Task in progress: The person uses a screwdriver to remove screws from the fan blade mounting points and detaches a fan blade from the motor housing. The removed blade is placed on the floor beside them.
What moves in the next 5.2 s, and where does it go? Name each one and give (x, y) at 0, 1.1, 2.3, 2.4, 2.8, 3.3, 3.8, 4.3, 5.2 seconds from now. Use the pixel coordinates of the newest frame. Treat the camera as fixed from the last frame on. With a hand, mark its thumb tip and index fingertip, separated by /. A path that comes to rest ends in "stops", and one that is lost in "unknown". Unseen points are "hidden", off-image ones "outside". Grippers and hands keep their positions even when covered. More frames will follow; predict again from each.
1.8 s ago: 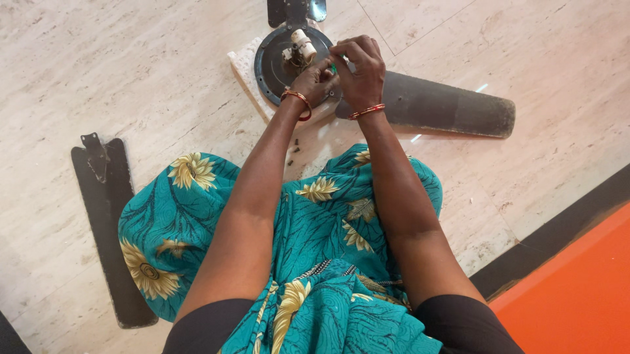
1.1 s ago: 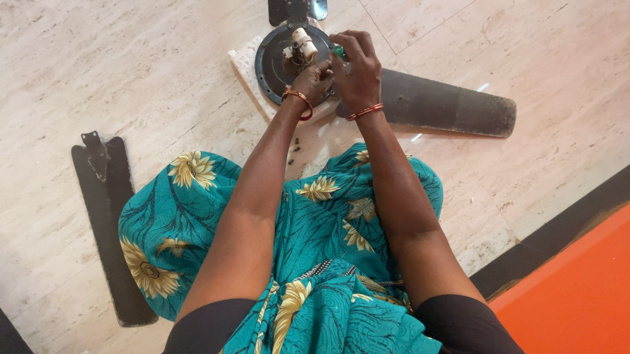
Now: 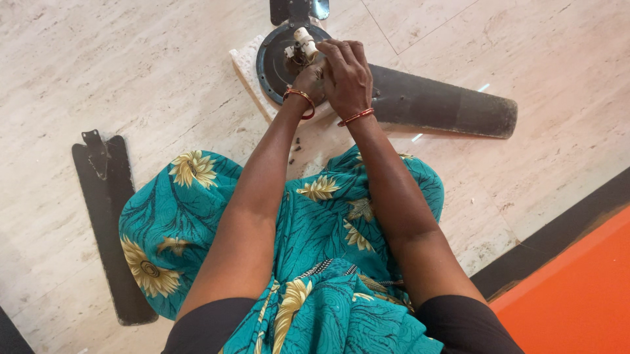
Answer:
green-handled screwdriver: hidden (331, 60) (334, 56) (335, 55) (338, 58) (339, 55) (337, 56) (341, 54) (350, 56)
right hand: (327, 60)/(321, 43) (333, 61)/(324, 50) (328, 55)/(332, 43) (332, 53)/(332, 43) (336, 57)/(331, 43) (339, 52)/(335, 34) (338, 57)/(336, 40) (338, 53)/(341, 40) (358, 50)/(357, 33)

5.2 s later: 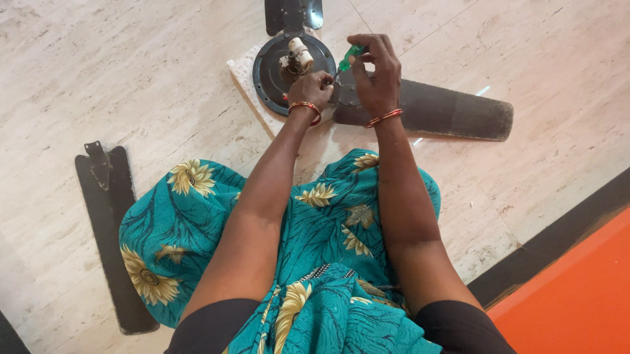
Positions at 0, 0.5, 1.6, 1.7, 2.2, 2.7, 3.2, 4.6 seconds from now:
green-handled screwdriver: (346, 63) (355, 61) (355, 63) (355, 62) (356, 62) (349, 69) (353, 58) (377, 66)
left hand: (331, 86)/(332, 79) (334, 83)/(328, 82) (337, 89)/(330, 82) (337, 89)/(329, 82) (307, 133)/(300, 130) (281, 152)/(282, 150) (297, 144)/(290, 143) (342, 103)/(343, 97)
right hand: (354, 57)/(352, 40) (360, 53)/(362, 36) (360, 52)/(363, 36) (361, 53)/(364, 35) (363, 51)/(367, 35) (356, 59)/(361, 43) (365, 47)/(373, 32) (386, 61)/(391, 46)

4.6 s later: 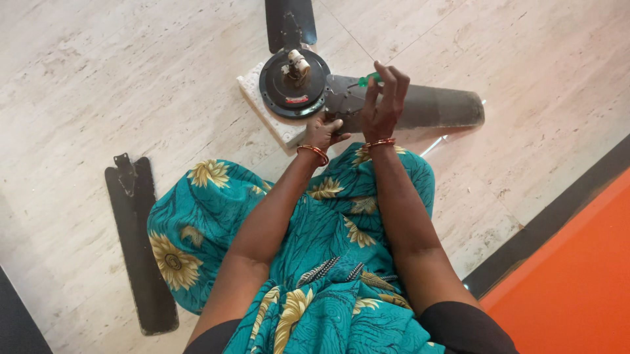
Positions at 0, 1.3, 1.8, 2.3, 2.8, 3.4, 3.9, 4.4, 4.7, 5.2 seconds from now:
green-handled screwdriver: (365, 81) (306, 182) (305, 181) (311, 181) (316, 180) (328, 167) (322, 163) (306, 177) (299, 184) (299, 150)
dark fan blade: (406, 105) (92, 228) (113, 238) (118, 241) (118, 233) (101, 218) (108, 219) stops
left hand: (340, 120)/(340, 114) (113, 292)/(106, 289) (147, 309)/(151, 310) (151, 312)/(147, 317) (133, 321)/(122, 346) (116, 283)/(96, 297) (267, 163)/(252, 146) (293, 191)/(294, 181) (290, 184)/(290, 177) (295, 165)/(279, 143)
right hand: (373, 76)/(376, 62) (309, 174)/(305, 166) (309, 173)/(304, 164) (314, 173)/(309, 163) (318, 172)/(313, 163) (337, 151)/(340, 141) (338, 131)/(335, 128) (306, 188)/(304, 179) (306, 187)/(302, 182) (320, 143)/(326, 148)

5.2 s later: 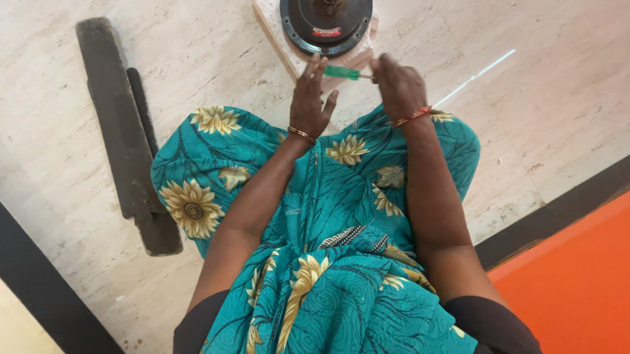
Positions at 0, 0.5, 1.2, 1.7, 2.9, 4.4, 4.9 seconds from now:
green-handled screwdriver: (349, 74) (367, 104) (417, 72) (415, 73) (418, 74) (410, 80) (412, 80)
left hand: (337, 93)/(325, 61) (367, 125)/(368, 118) (359, 133)/(375, 125) (356, 130)/(367, 123) (353, 136)/(368, 132) (356, 111)/(354, 102) (371, 76)/(380, 57)
right hand: (374, 67)/(379, 75) (358, 89)/(368, 94) (429, 36)/(417, 54) (429, 37)/(416, 54) (431, 39)/(417, 51) (415, 41)/(405, 57) (416, 40)/(406, 55)

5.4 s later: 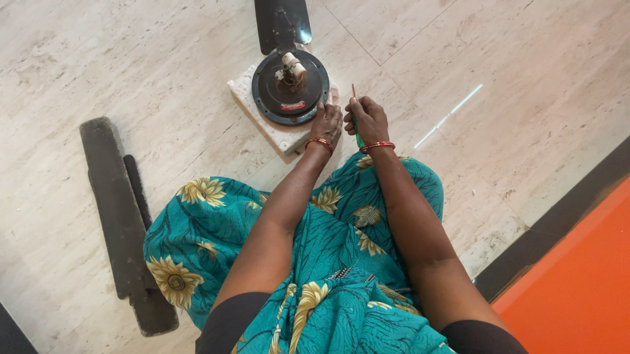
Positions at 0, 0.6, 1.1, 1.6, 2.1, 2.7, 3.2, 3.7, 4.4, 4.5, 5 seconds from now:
green-handled screwdriver: (357, 128) (357, 128) (362, 104) (347, 110) (322, 116) (329, 108) stops
round black fan motor housing: (290, 87) (290, 87) (290, 87) (290, 87) (282, 98) stops
left hand: (336, 123)/(337, 110) (332, 132)/(336, 116) (323, 149)/(327, 129) (266, 148)/(243, 127) (270, 154)/(253, 134) (271, 159)/(247, 133) (274, 157)/(252, 131) stops
right hand: (354, 98)/(349, 110) (353, 98)/(349, 110) (351, 102)/(349, 109) (340, 113)/(339, 112) (322, 122)/(319, 108) (327, 111)/(327, 102) (326, 110)/(326, 100) (330, 110)/(329, 99) (330, 110)/(328, 100) (330, 110)/(329, 100) (328, 109)/(327, 94)

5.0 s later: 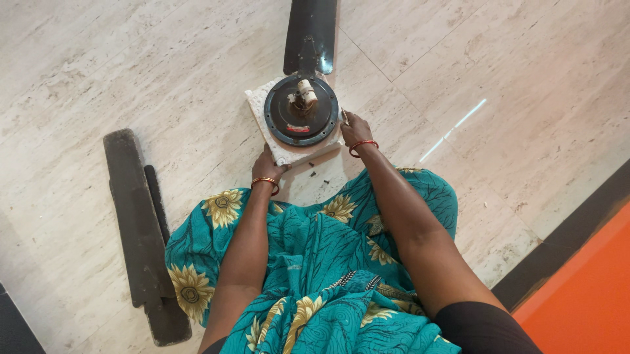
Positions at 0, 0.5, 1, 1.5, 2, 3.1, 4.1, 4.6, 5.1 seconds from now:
green-handled screwdriver: (345, 119) (345, 119) (344, 119) (344, 119) (341, 122) (338, 123) (336, 134) stops
left hand: (290, 167)/(271, 146) (290, 167)/(271, 146) (290, 167)/(269, 146) (290, 167)/(267, 145) (283, 164)/(267, 138) (271, 160)/(252, 140) (256, 152)/(250, 138) (254, 151)/(249, 137) (259, 153)/(252, 139)
right hand: (343, 121)/(341, 108) (341, 123)/(343, 108) (341, 123)/(343, 109) (341, 122)/(341, 109) (343, 126)/(341, 119) (341, 128)/(337, 115) (339, 143)/(334, 132) (334, 143)/(332, 130) (327, 137)/(336, 136)

